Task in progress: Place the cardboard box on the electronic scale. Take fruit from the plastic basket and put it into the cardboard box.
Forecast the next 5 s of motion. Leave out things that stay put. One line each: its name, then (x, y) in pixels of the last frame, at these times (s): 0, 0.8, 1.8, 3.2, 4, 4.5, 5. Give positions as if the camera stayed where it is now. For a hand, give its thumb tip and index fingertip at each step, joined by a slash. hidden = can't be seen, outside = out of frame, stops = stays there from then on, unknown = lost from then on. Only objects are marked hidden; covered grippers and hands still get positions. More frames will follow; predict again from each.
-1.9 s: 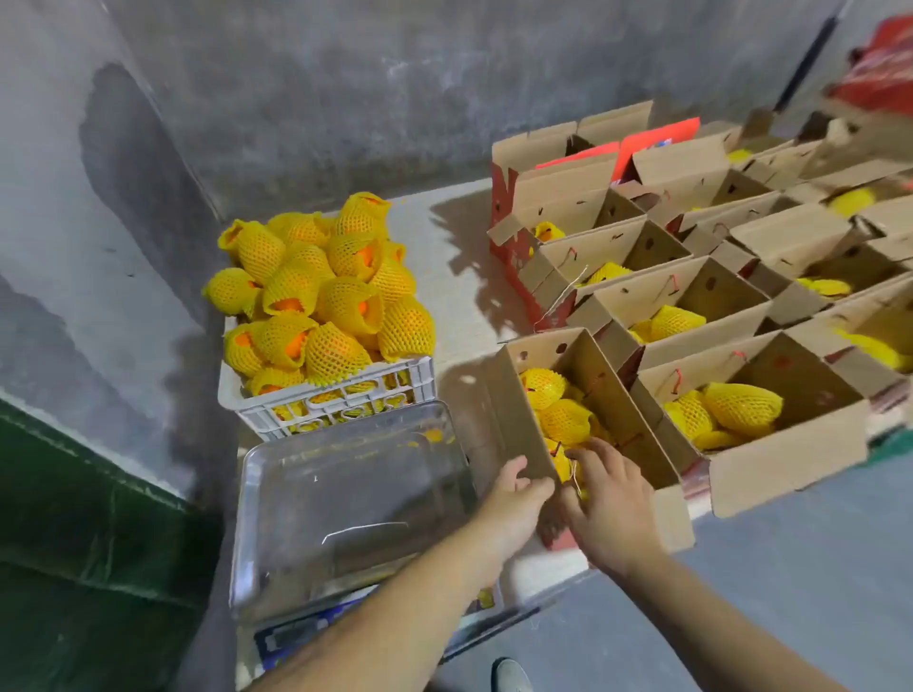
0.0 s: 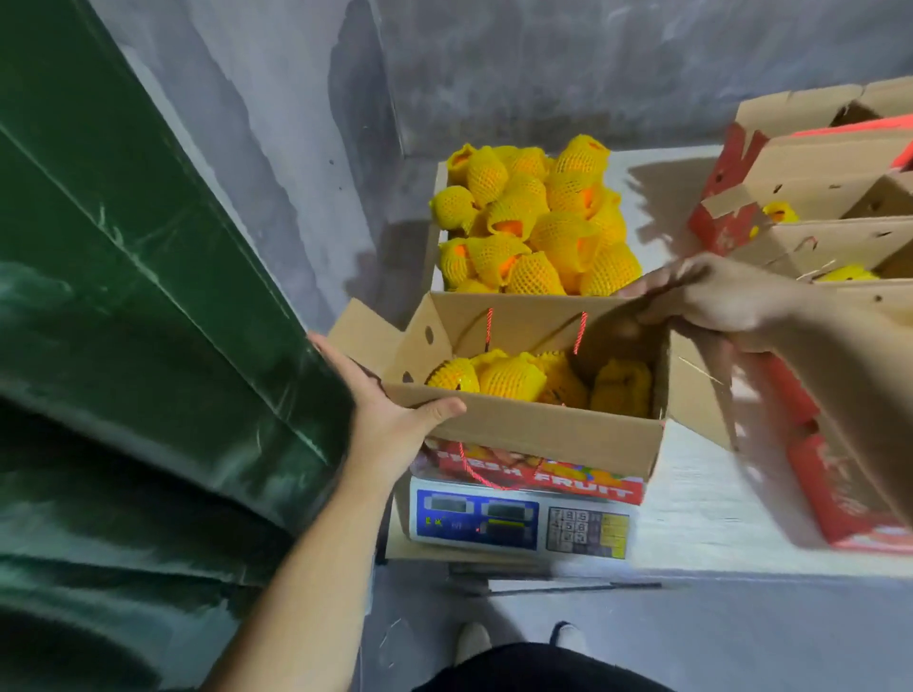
open cardboard fruit box: (535, 392) (533, 373) (549, 385) stops
fruit in yellow foam net: (498, 258) (498, 258) (498, 258) (503, 263) (589, 381) stops
fruit in yellow foam net: (562, 240) (562, 240) (562, 240) (558, 237) (618, 291) (501, 376) (501, 376)
left hand: (473, 396)/(320, 326) (463, 399)/(433, 353) (417, 428)/(422, 407) (514, 283)/(496, 232) (519, 318)/(524, 277) (450, 344)/(467, 320) (431, 364)/(450, 346)
right hand: (655, 328)/(623, 324) (632, 375)/(623, 357) (525, 446)/(507, 405) (553, 269)/(561, 221) (600, 277)/(615, 266) (523, 349)/(559, 266) (459, 394)/(459, 346)

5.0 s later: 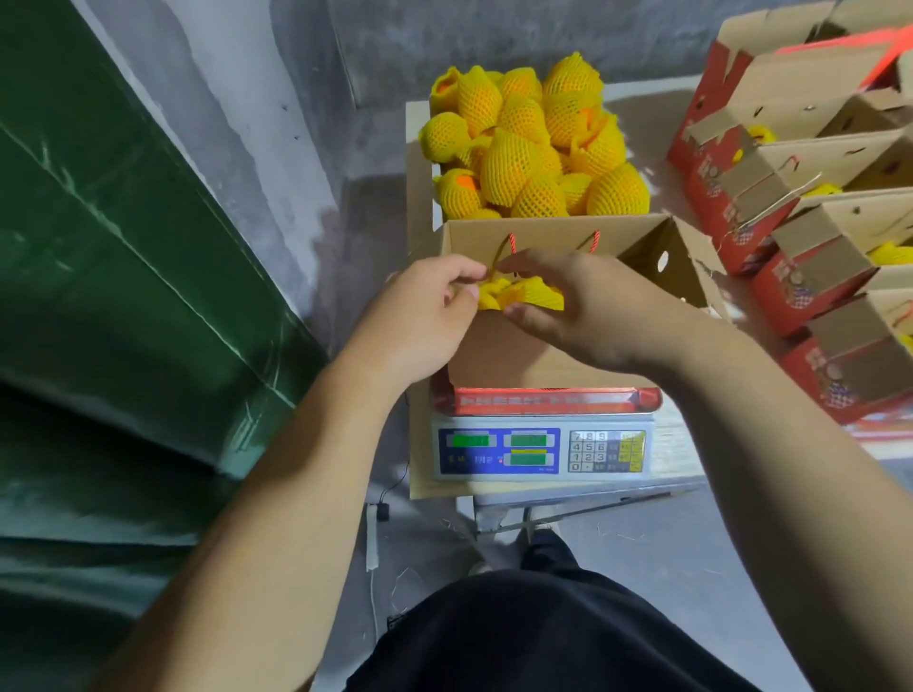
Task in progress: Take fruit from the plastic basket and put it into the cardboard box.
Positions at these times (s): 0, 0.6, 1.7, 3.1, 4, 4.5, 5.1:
fruit in yellow foam net: (509, 168) (509, 168) (503, 160) (498, 272) (515, 261) stops
fruit in yellow foam net: (618, 193) (618, 193) (607, 196) (538, 256) (637, 286) stops
fruit in yellow foam net: (459, 191) (459, 191) (459, 191) (459, 191) (459, 191) (459, 191) (484, 219)
left hand: (473, 281)/(487, 264) (445, 278)/(462, 268) (537, 169)/(503, 152) (500, 318)/(496, 208) (473, 272)/(479, 240) (491, 261)/(503, 233) (508, 169)/(483, 135)
right hand: (510, 306)/(501, 260) (483, 276)/(470, 251) (595, 217)/(619, 180) (510, 234)/(491, 224) (562, 267)/(587, 218) (523, 263)/(520, 224) (542, 186)/(539, 141)

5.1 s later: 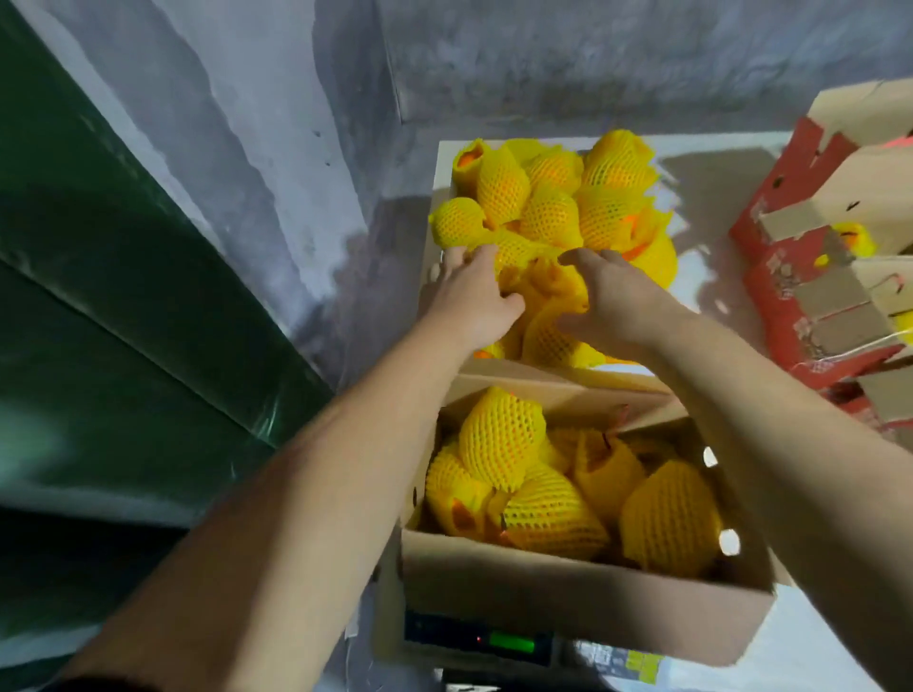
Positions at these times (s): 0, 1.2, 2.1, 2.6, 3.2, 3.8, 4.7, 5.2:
fruit in yellow foam net: (559, 335) (695, 317) (486, 497) stops
fruit in yellow foam net: (488, 335) (572, 466) stops
fruit in yellow foam net: (613, 217) (613, 217) (613, 217) (613, 217) (613, 217) (603, 211) (715, 352) (632, 585)
left hand: (517, 299)/(492, 247) (542, 405)/(516, 343) (427, 544)/(436, 477) (436, 567)/(448, 503) (465, 488)/(469, 435) (569, 337)/(567, 317) (506, 415)/(507, 361) (419, 586)/(445, 532)
right hand: (557, 328)/(561, 263) (646, 365)/(703, 301) (442, 589)/(456, 477) (440, 593)/(443, 497) (486, 459)/(473, 418) (599, 245)/(625, 183) (674, 396)/(717, 287) (583, 607)/(561, 544)

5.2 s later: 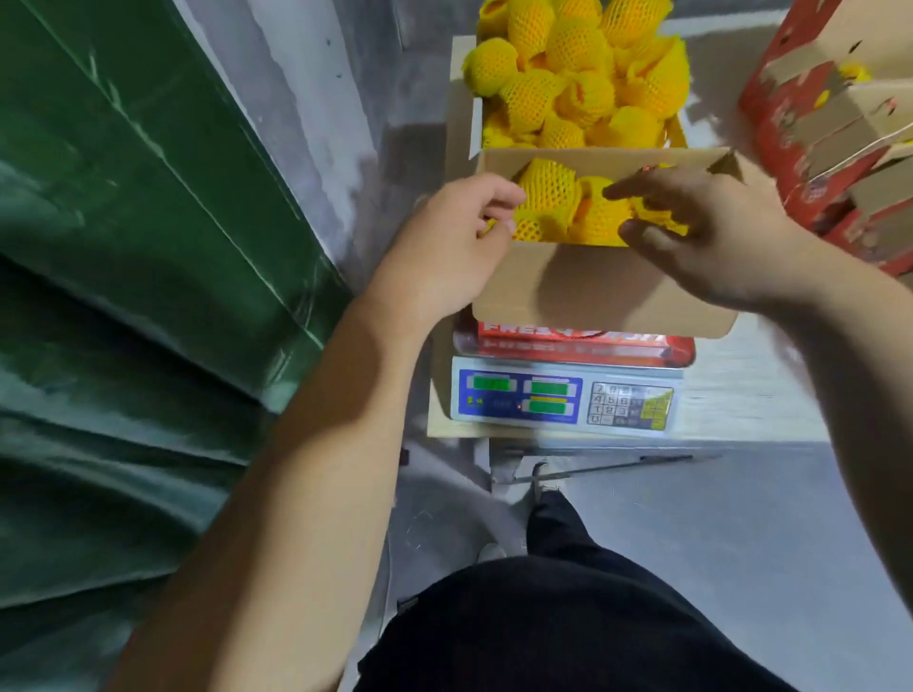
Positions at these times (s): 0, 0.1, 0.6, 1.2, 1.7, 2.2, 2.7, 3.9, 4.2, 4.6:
open cardboard fruit box: (606, 243) (606, 243) (606, 243) (606, 243) (606, 243) (606, 243) (606, 243) (607, 246) (599, 244) (721, 275)
fruit in yellow foam net: (662, 208) (662, 208) (662, 208) (664, 199) (657, 201) (643, 198) (643, 198) (677, 179) outside outside
left hand: (505, 221)/(520, 193) (501, 225)/(520, 197) (505, 237)/(522, 211) (483, 230)/(499, 207) (509, 211)/(524, 193) (487, 209)/(504, 191) (504, 225)/(520, 202) (509, 211)/(501, 164) (491, 225)/(509, 228) (591, 187)/(629, 162)
right hand: (624, 230)/(606, 199) (615, 234)/(598, 199) (616, 233)/(605, 195) (648, 218)/(688, 170) (645, 222)/(693, 160) (612, 199)/(639, 131) (580, 229)/(585, 173) (673, 188)/(691, 131) (747, 230)/(735, 228) outside/(899, 289)

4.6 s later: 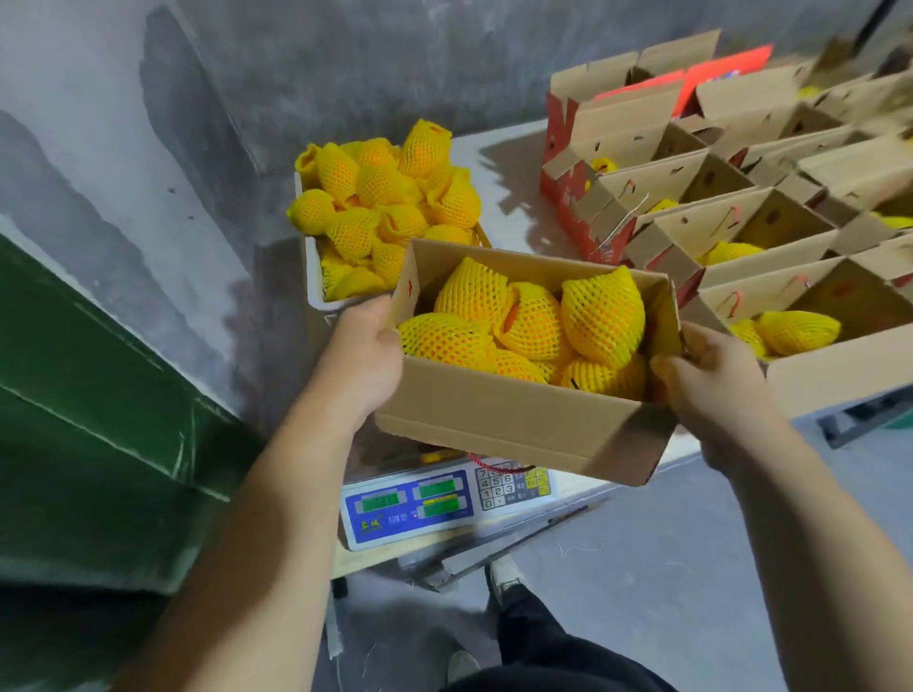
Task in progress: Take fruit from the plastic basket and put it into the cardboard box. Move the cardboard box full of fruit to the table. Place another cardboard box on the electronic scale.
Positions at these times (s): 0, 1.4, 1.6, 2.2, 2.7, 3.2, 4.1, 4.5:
open cardboard fruit box: (528, 364) outside outside outside outside outside stops
open cardboard fruit box: hidden (761, 373) (761, 373) (761, 373) (761, 373) (877, 372) outside outside
left hand: (389, 328)/(419, 297) outside outside outside outside outside outside outside
right hand: (664, 362)/(638, 357) outside outside outside outside outside outside outside

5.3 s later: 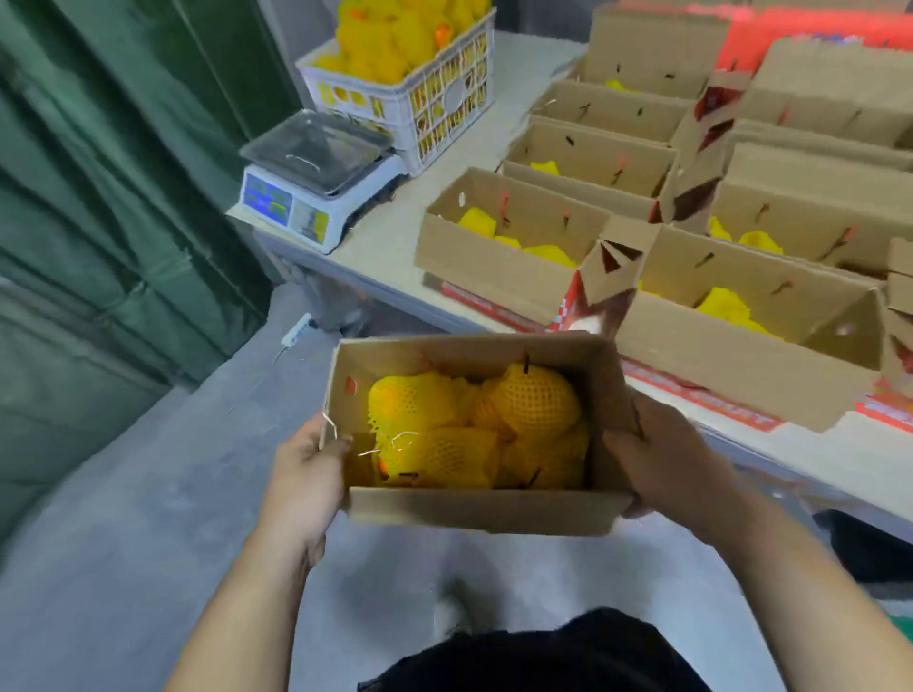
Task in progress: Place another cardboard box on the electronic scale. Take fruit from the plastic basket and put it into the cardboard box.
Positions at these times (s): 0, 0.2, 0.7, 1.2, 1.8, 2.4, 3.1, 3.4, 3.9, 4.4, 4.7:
open cardboard fruit box: (478, 431) (416, 361) (313, 158) (312, 115) (307, 99) stops
fruit in yellow foam net: hidden hidden hidden (427, 39) (427, 39) (427, 39) (427, 39) (427, 39) (423, 41) outside (306, 6)
left hand: (345, 445)/(368, 434) (233, 362)/(268, 330) (148, 85)/(162, 56) (221, 47)/(227, 27) (208, 56)/(224, 65) (166, 73)/(170, 68) (214, 2)/outside outside (329, 9)/(339, 8) outside outside/(309, 1)
right hand: (617, 430)/(583, 415) (507, 332)/(466, 314) (351, 82)/(346, 84) (326, 68)/(322, 61) (284, 76)/(309, 67) (230, 103)/(230, 90) (264, 21)/(266, 1) (362, 8)/outside (412, 58)/(431, 29) outside (381, 84)/(409, 58)

